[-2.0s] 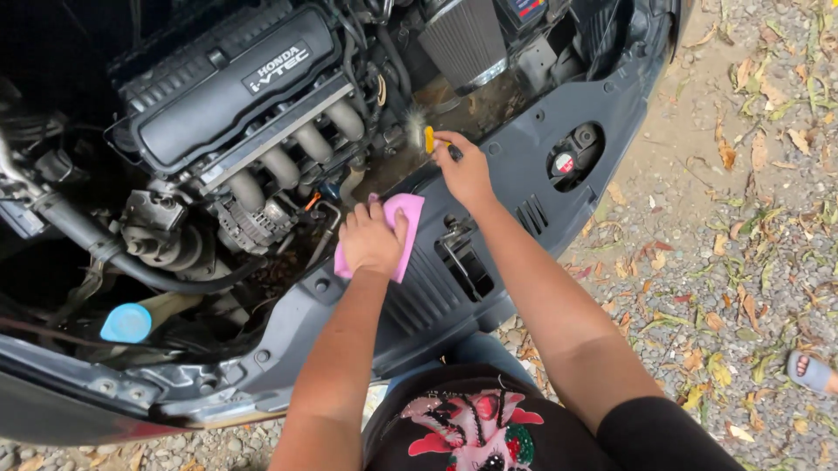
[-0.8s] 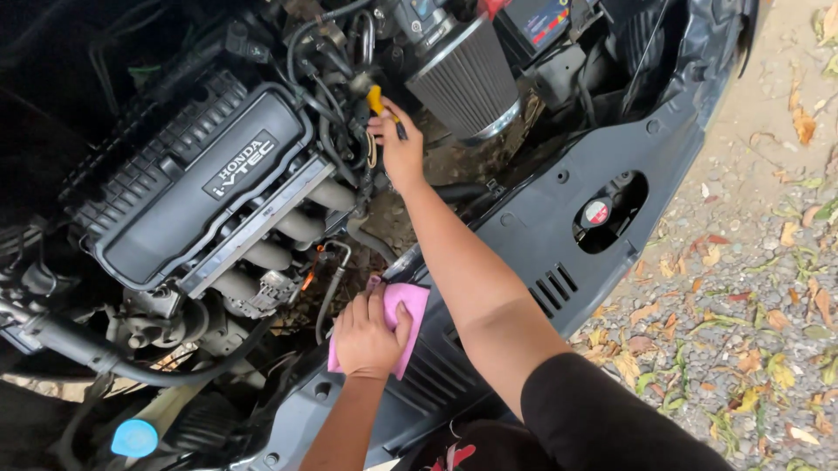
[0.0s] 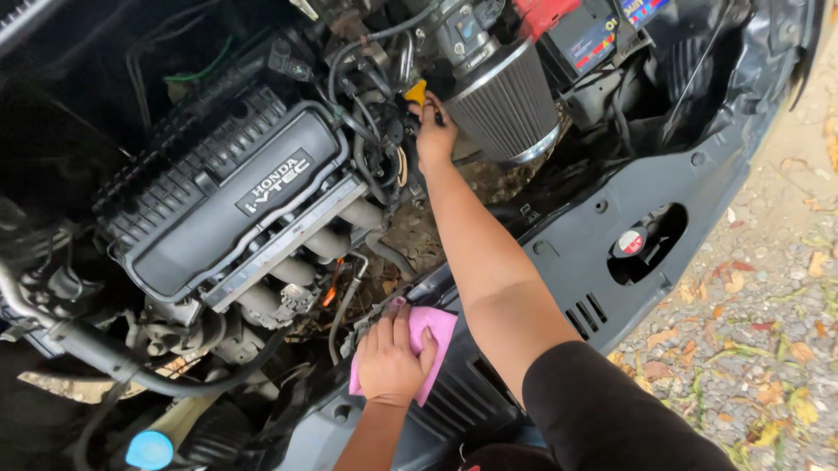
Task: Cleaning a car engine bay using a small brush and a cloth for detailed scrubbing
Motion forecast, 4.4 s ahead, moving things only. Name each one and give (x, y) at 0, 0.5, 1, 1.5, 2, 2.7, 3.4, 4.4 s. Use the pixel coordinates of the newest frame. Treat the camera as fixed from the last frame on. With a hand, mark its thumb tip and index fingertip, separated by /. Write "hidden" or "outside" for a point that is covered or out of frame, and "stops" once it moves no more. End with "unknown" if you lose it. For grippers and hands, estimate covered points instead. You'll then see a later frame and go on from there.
small yellow-handled brush: (416, 93) (428, 125) (441, 160) (450, 191) (423, 161) (445, 207) (447, 212) (476, 276)
right hand: (431, 99)/(428, 90) (454, 156)/(452, 164) (456, 157)/(455, 153) (458, 162)/(459, 168) (440, 157)/(425, 159) (452, 202)/(442, 201) (457, 207)/(449, 208) (502, 251)/(490, 264)

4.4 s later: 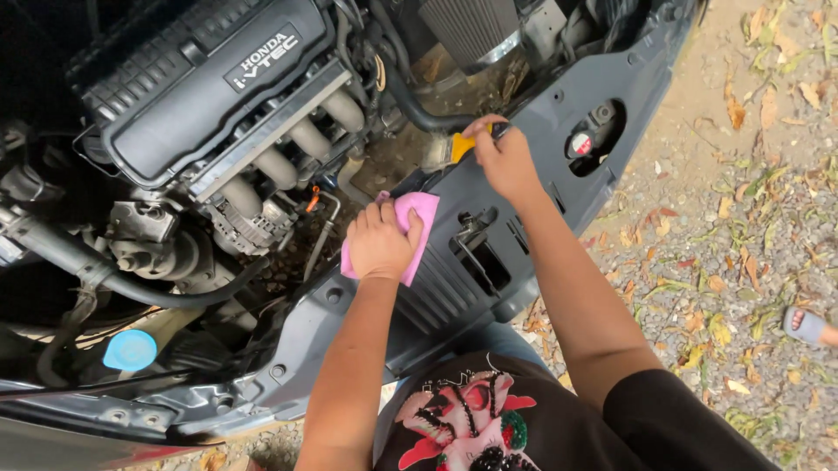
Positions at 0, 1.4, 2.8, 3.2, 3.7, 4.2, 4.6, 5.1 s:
small yellow-handled brush: (461, 147) (399, 185) (372, 219) (436, 119) (394, 77) (393, 89) (396, 85) (390, 178)
pink cloth: (394, 235) (332, 295) stops
left hand: (413, 213)/(390, 204) (343, 273)/(325, 272) stops
right hand: (484, 117)/(473, 134) (403, 167)/(408, 170) (376, 209)/(371, 213) (447, 121)/(444, 112) (404, 71)/(399, 70) (404, 96)/(396, 89) (394, 104)/(391, 94) (385, 159)/(384, 164)

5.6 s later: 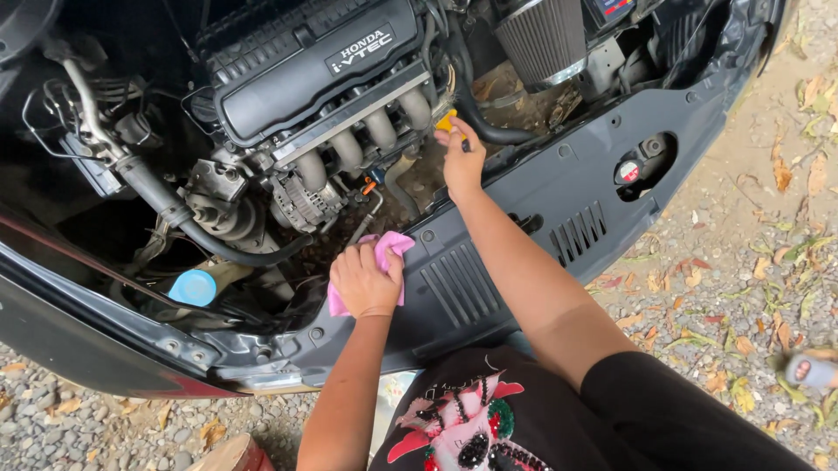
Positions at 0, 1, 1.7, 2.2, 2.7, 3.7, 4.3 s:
small yellow-handled brush: (448, 122) (429, 159) (407, 155) (393, 161) (408, 155) stops
right hand: (455, 133)/(449, 118) (427, 162)/(426, 166) (396, 172)/(396, 173) (400, 168)/(392, 168) (406, 171)/(404, 175) (399, 170)/(398, 171) (405, 169)/(399, 166)

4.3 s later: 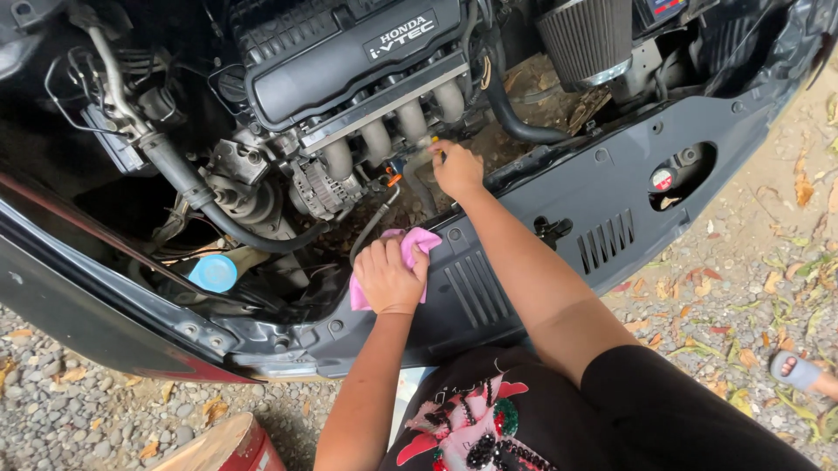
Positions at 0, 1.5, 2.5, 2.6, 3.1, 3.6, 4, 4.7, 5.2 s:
small yellow-handled brush: (436, 143) (426, 163) (423, 153) (407, 146) (458, 158) (458, 166) (457, 168) (431, 105) (403, 125)
right hand: (430, 160)/(424, 156) (429, 174)/(420, 175) (425, 164)/(417, 161) (412, 163)/(403, 160) (446, 168)/(448, 171) (459, 200)/(450, 188) (457, 199)/(450, 189) (412, 138)/(421, 101) (416, 135)/(401, 117)

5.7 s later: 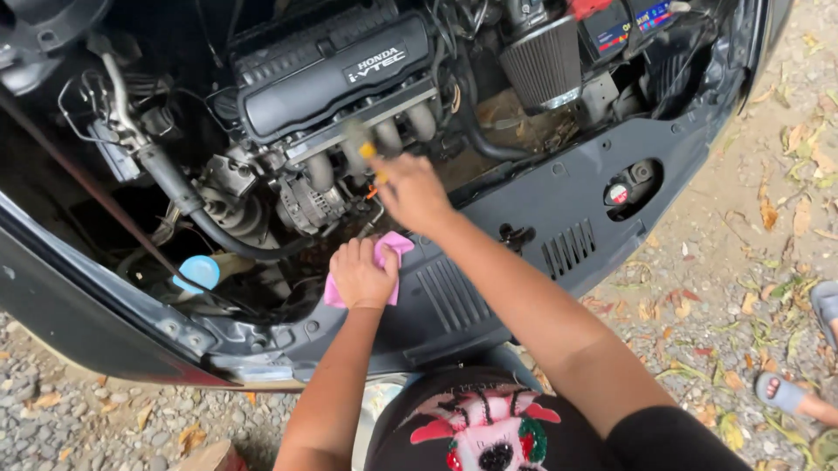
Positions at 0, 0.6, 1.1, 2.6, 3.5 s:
small yellow-handled brush: (371, 156) (544, 153) (599, 45) (630, 52) (610, 76)
pink cloth: (371, 267) (368, 253) (443, 229) (432, 225) (435, 221)
left hand: (384, 249)/(375, 254) (356, 233)/(357, 238) (457, 200)/(446, 200) (437, 198)/(435, 207) (438, 199)/(439, 211)
right hand: (380, 185)/(375, 169) (546, 166)/(550, 148) (612, 49)/(600, 47) (661, 30)/(639, 43) (628, 66)/(621, 85)

